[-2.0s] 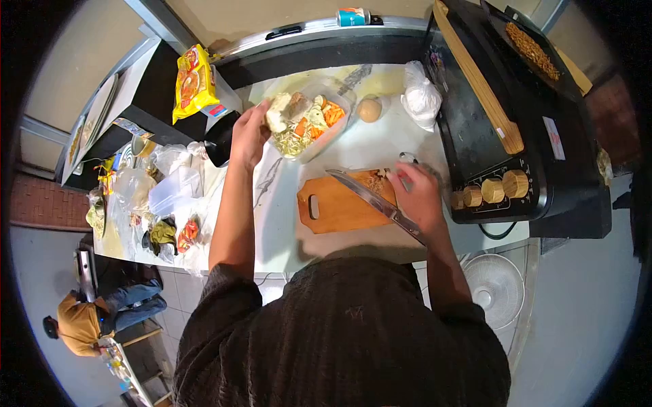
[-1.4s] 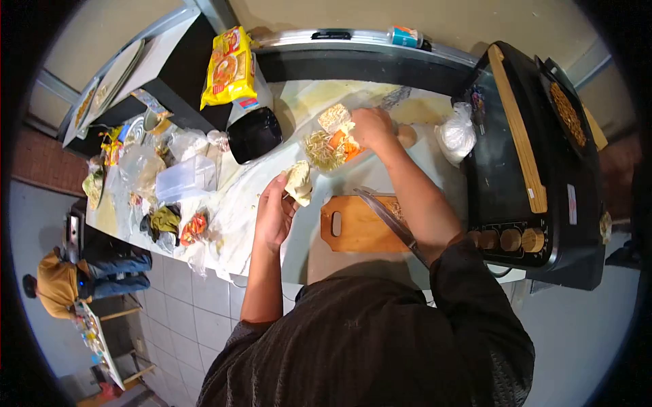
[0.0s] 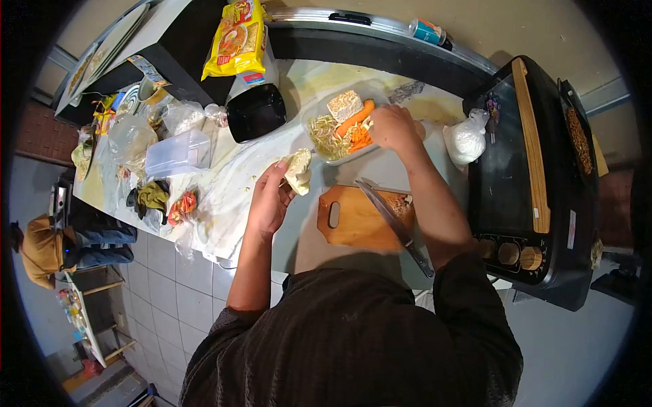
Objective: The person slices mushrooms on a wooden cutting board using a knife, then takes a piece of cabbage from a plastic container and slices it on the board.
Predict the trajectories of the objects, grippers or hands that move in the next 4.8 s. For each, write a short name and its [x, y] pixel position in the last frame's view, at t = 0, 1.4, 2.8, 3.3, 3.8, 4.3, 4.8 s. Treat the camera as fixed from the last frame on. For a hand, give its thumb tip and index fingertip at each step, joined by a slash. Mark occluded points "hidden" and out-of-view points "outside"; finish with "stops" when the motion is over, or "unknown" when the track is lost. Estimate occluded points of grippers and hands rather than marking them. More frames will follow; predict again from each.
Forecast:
large cabbage wedge: [298, 171] [334, 135] stops
small cabbage piece: hidden [394, 245] [437, 272] [452, 280] [447, 270] [443, 256] [445, 257]
left hand: [279, 161]/[296, 159] [331, 198]/[323, 188] [316, 194]/[315, 194] [403, 210]/[404, 204] [358, 201]/[355, 197] [255, 191]/[247, 187] [264, 208]/[259, 203]
right hand: [378, 127]/[379, 124] [390, 242]/[388, 234] [433, 265]/[432, 260] [444, 273]/[445, 269] [440, 263]/[439, 259] [435, 250]/[434, 245] [438, 250]/[437, 246]

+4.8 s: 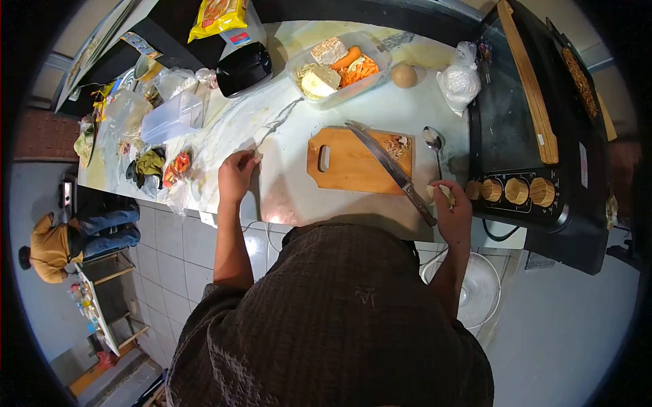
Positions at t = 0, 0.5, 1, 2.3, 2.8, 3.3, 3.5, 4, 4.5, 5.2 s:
small cabbage piece: [445, 195] [451, 200] [457, 219] [453, 210] [455, 217] [455, 220] [454, 217] [446, 206] [452, 212] [454, 219]
left hand: [253, 157]/[249, 153] [298, 139]/[292, 139] [398, 148]/[399, 143] [311, 127]/[307, 125] [387, 140]/[381, 141] [387, 137]/[382, 139] [378, 137]/[374, 136] [299, 130]/[296, 124] [312, 127]/[308, 124] [377, 142]/[373, 139]
right hand: [437, 190]/[436, 186] [445, 195]/[444, 191] [456, 214]/[456, 210] [450, 203]/[449, 200] [452, 211]/[453, 207] [453, 213]/[453, 209] [452, 210]/[452, 206] [443, 201]/[443, 197] [449, 205]/[449, 201] [451, 213]/[452, 208]

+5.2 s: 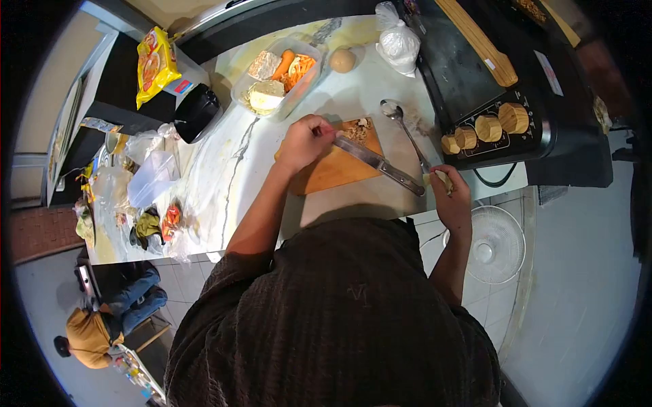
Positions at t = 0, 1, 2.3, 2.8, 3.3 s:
small cabbage piece: [442, 180] [303, 65] [291, 64] stops
kitchen knife: [371, 159] hidden [372, 145] [392, 147] [447, 198]
wooden cutting board: [332, 161] [332, 161] [329, 154] [334, 159] [389, 195]
left hand: [335, 134]/[331, 132] [280, 177]/[277, 177] [289, 160]/[277, 162] [286, 163]/[293, 162] [336, 173]/[344, 177]
right hand: [432, 175]/[432, 170] [290, 78]/[292, 63] [401, 185]/[405, 177] [416, 192]/[421, 185] [448, 261]/[452, 259]

